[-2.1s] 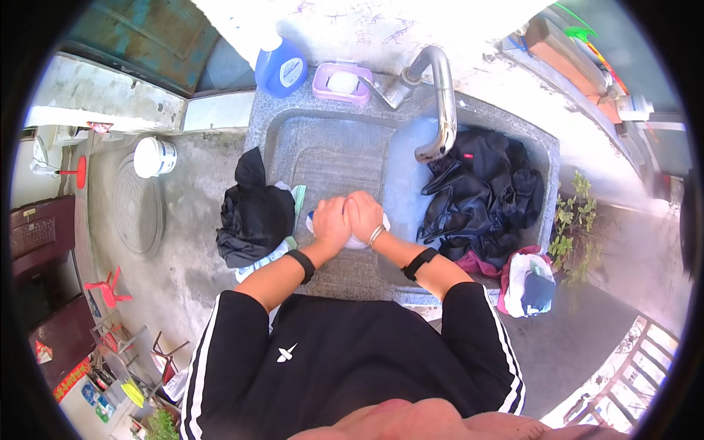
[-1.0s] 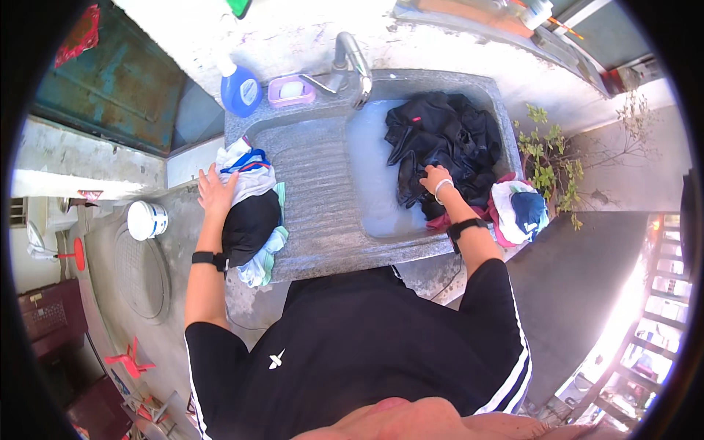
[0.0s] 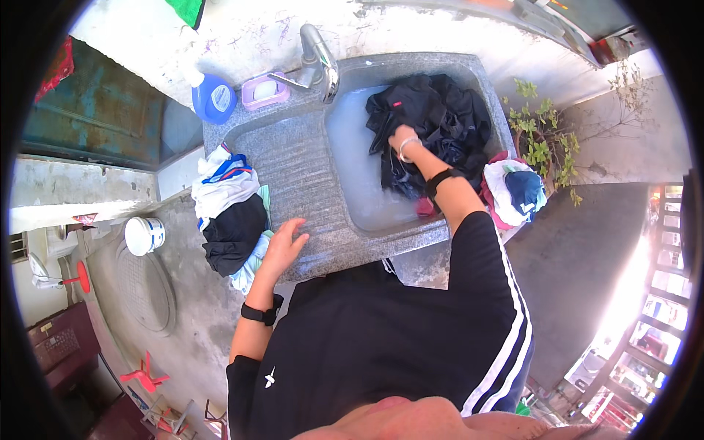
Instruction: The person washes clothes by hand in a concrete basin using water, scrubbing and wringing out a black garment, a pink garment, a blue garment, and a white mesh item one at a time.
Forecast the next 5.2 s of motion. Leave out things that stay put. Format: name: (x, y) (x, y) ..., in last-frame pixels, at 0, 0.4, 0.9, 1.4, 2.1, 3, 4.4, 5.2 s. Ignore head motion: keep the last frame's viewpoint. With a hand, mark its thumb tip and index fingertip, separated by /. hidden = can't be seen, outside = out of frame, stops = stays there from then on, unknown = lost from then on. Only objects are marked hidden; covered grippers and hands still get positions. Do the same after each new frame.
pink garment: (426, 207) (426, 207) (452, 188) (356, 142) (358, 160) (376, 193) (291, 170) (290, 157)
large black garment: (421, 126) (413, 113) (417, 124) stops
left hand: (306, 238)/(301, 222) (302, 230)/(297, 216) (307, 227)/(303, 213) (316, 219)/(314, 207) (314, 229)/(310, 217) (325, 216)/(322, 204) (309, 179)/(299, 179) (315, 181)/(304, 174)
right hand: (393, 136)/(398, 140) (438, 66)/(448, 63) (413, 209)/(416, 206) (399, 87)/(400, 89) (371, 207)/(358, 180) (373, 192)/(372, 174) (313, 182)/(318, 175) (314, 184)/(318, 175)

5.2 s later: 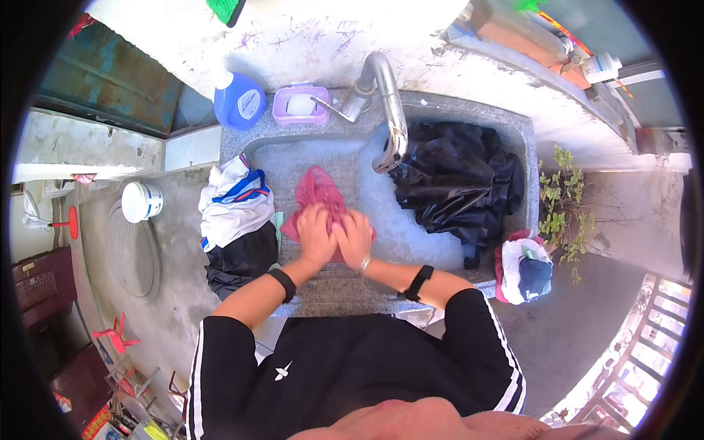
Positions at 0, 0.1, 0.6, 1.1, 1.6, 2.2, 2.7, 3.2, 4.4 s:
pink garment: (320, 206) (330, 219) (326, 214) (326, 207) (324, 211) (323, 210) (325, 230) (343, 213) (239, 182)
left hand: (336, 220)/(326, 208) (334, 212)/(323, 206) (326, 197)/(313, 193) (328, 180)/(318, 178) (318, 178)/(312, 178) (323, 203)/(318, 197) (333, 221)/(330, 225) (323, 181)/(321, 191) (256, 212)/(233, 181)
right hand: (335, 223)/(340, 212) (332, 211)/(337, 207) (324, 196)/(328, 193) (326, 176)/(331, 181) (325, 178)/(330, 175) (327, 204)/(327, 194) (340, 223)/(341, 227) (373, 178)/(359, 186) (483, 167)/(488, 165)

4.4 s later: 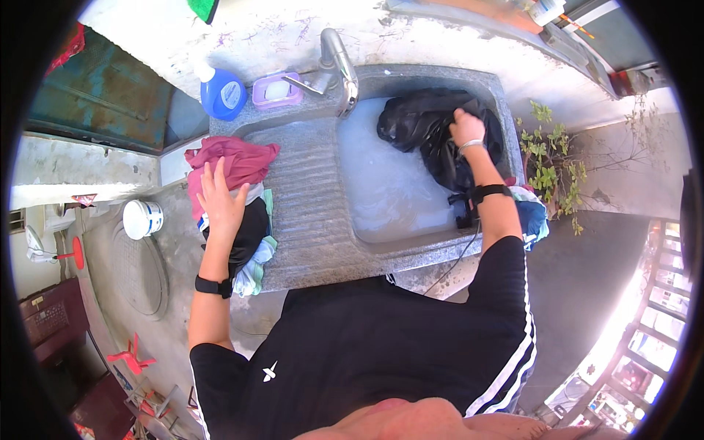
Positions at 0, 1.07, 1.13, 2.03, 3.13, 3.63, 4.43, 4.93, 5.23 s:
small white mesh item: hidden hidden (457, 172) (352, 164) (314, 176) (299, 169) (305, 172) (316, 179) (375, 156)
large black garment: (437, 132) (422, 143) stops
left hand: (245, 186)/(221, 159) (313, 217)/(306, 197) (315, 217)/(307, 198) (334, 211)/(328, 194) (303, 180)/(293, 172) (304, 185)/(297, 173) (305, 186)/(304, 179) (315, 187)/(308, 175) (330, 206)/(323, 191)
right hand: (455, 123)/(459, 121) (460, 165)/(464, 167) (453, 170)/(458, 171) (367, 173)/(369, 167) (315, 167)/(324, 155) (301, 168)/(303, 159) (306, 173)/(307, 167) (321, 168)/(327, 167) (368, 169)/(371, 159)

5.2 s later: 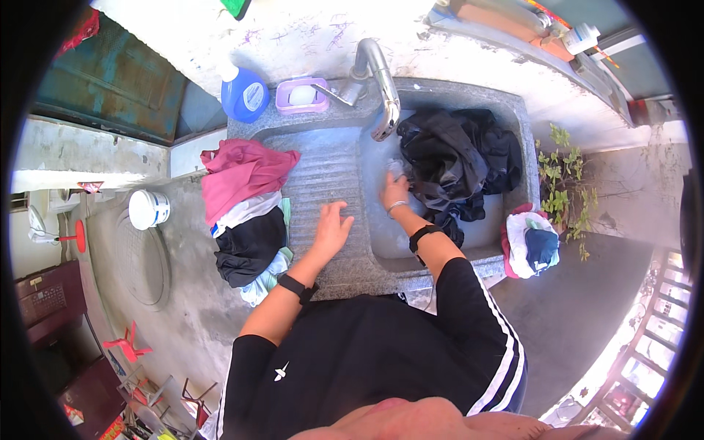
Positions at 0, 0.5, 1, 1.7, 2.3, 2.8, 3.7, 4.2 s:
small white mesh item: (395, 169) (386, 192) (362, 184) (367, 188) (371, 192) (378, 195) (356, 190) (221, 162)
left hand: (349, 219)/(343, 204) (354, 222)/(350, 212) (357, 176)/(377, 182) (370, 199)/(362, 193) (368, 175)/(384, 180) (369, 174)/(390, 183) (350, 177)/(342, 181) (223, 165)/(200, 159)
right hand: (387, 182)/(391, 172) (392, 200)/(394, 201) (368, 198)/(370, 191) (374, 212)/(379, 204) (384, 183)/(389, 188) (380, 186)/(379, 181) (393, 191)/(390, 184) (469, 349)/(455, 371)

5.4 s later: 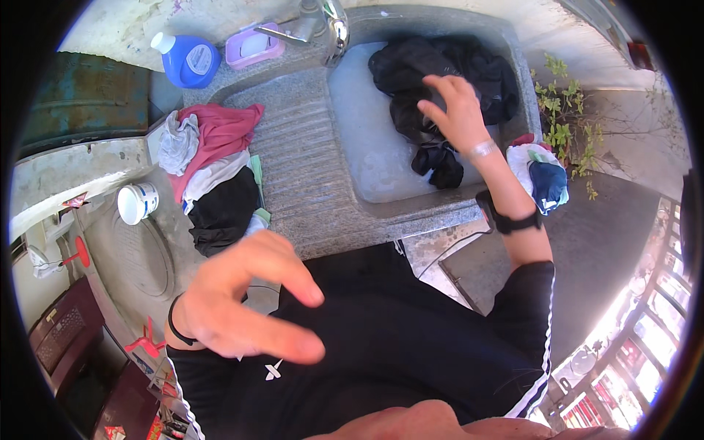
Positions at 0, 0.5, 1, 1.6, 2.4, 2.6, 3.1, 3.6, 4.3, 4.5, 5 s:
large black garment: (418, 93) (391, 134) (468, 133) (313, 158) (318, 155) (306, 161) stops
left hand: (292, 346)/(304, 344) (338, 345)/(360, 342) (387, 194)/(350, 114) (270, 175)/(264, 160) (268, 175)/(273, 147) (267, 190)/(274, 148) (275, 194)/(284, 151) (273, 197)/(281, 152) unknown
right hand: (425, 112)/(432, 87) (382, 159)/(380, 145) (531, 120)/(514, 74) (369, 157)/(368, 146) (343, 124)/(327, 125) (318, 128)/(295, 137) (404, 111)/(408, 109) (415, 113)/(415, 111) (413, 110)/(413, 107) (399, 110)/(401, 108) (421, 113)/(425, 117)

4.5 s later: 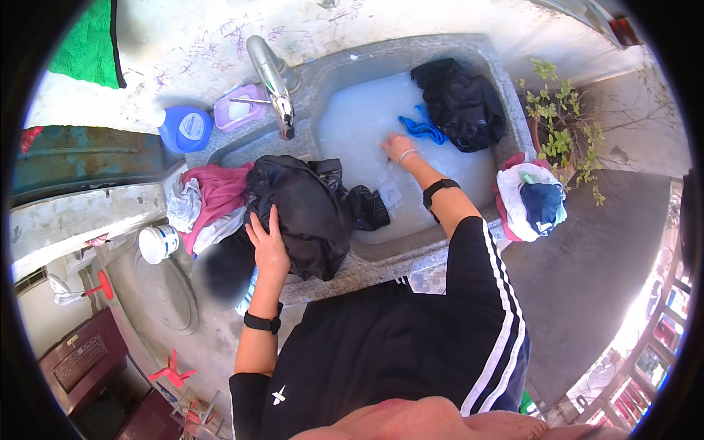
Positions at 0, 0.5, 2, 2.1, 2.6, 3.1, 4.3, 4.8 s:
left hand: (272, 248)/(273, 207) (273, 245)/(273, 206) (273, 244)/(274, 206) (274, 244)/(274, 205) (276, 242)/(272, 204) (296, 244)/(262, 200) (282, 225)/(268, 202) (300, 249)/(283, 215)
right hand: (390, 147)/(392, 144) (409, 149)/(413, 152) (425, 151)/(424, 139) (417, 157)/(417, 146) (353, 157)/(361, 167) (298, 195)/(304, 193) (334, 162)/(329, 167) (292, 234)/(296, 205)

